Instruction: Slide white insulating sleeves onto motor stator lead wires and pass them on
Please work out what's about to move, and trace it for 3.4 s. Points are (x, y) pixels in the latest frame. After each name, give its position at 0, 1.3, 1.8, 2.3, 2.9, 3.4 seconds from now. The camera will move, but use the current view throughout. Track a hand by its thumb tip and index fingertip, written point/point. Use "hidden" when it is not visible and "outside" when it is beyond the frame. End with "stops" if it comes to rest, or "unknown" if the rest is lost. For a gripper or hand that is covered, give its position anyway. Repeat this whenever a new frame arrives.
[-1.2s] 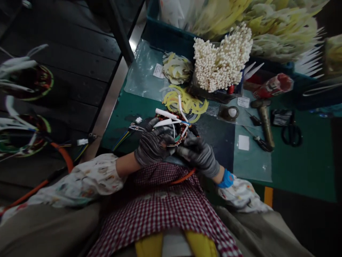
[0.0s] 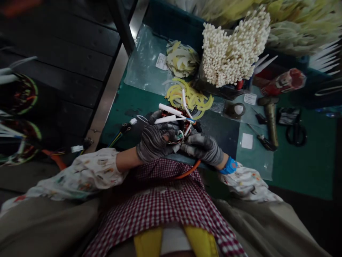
copper-wound stator with white sleeves and orange cable: (175, 130) (166, 124) (165, 119) (166, 119) (165, 116) (165, 116)
thin white tie string: hidden hidden hidden (214, 127) (178, 139) hidden
left hand: (176, 142)/(178, 134) (145, 136)/(156, 136) (160, 134)/(160, 134) (160, 127)/(163, 126) (167, 134)/(162, 129) (164, 132)/(163, 126)
right hand: (182, 149)/(176, 145) (191, 93)/(196, 82) (205, 84)/(204, 82) (242, 116)/(244, 116) (196, 146)/(203, 153) unknown

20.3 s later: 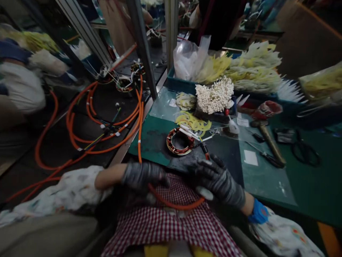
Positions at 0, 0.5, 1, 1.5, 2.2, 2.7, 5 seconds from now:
left hand: (159, 186)/(166, 177) (178, 157)/(180, 150) (178, 156)/(175, 153) (198, 139)/(201, 136) (200, 135)/(201, 133) (195, 159)/(202, 159) (191, 145)/(194, 144)
right hand: (194, 186)/(191, 180) (197, 158)/(193, 157) (195, 153)/(197, 142) (212, 149)/(207, 141) (196, 158)/(200, 154) (202, 176)/(203, 162) (199, 145)/(198, 142)

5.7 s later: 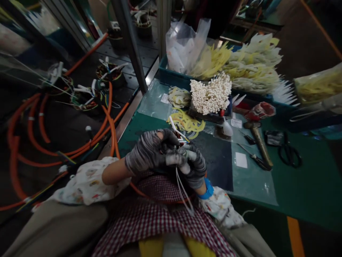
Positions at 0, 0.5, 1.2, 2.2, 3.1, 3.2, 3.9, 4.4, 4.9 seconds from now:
copper-wound stator with white sleeves and orange cable: (171, 148) (167, 146) (164, 156) (169, 158) (181, 155) (184, 154) (188, 156) (186, 154) (173, 146)
right hand: (177, 159)/(178, 156) (160, 154)/(160, 148) (163, 167)/(158, 165) (177, 163)/(180, 148) (185, 161)/(189, 142) (188, 160)/(190, 143) (187, 166)/(190, 149) (185, 159)/(200, 138) (180, 146)/(174, 147)

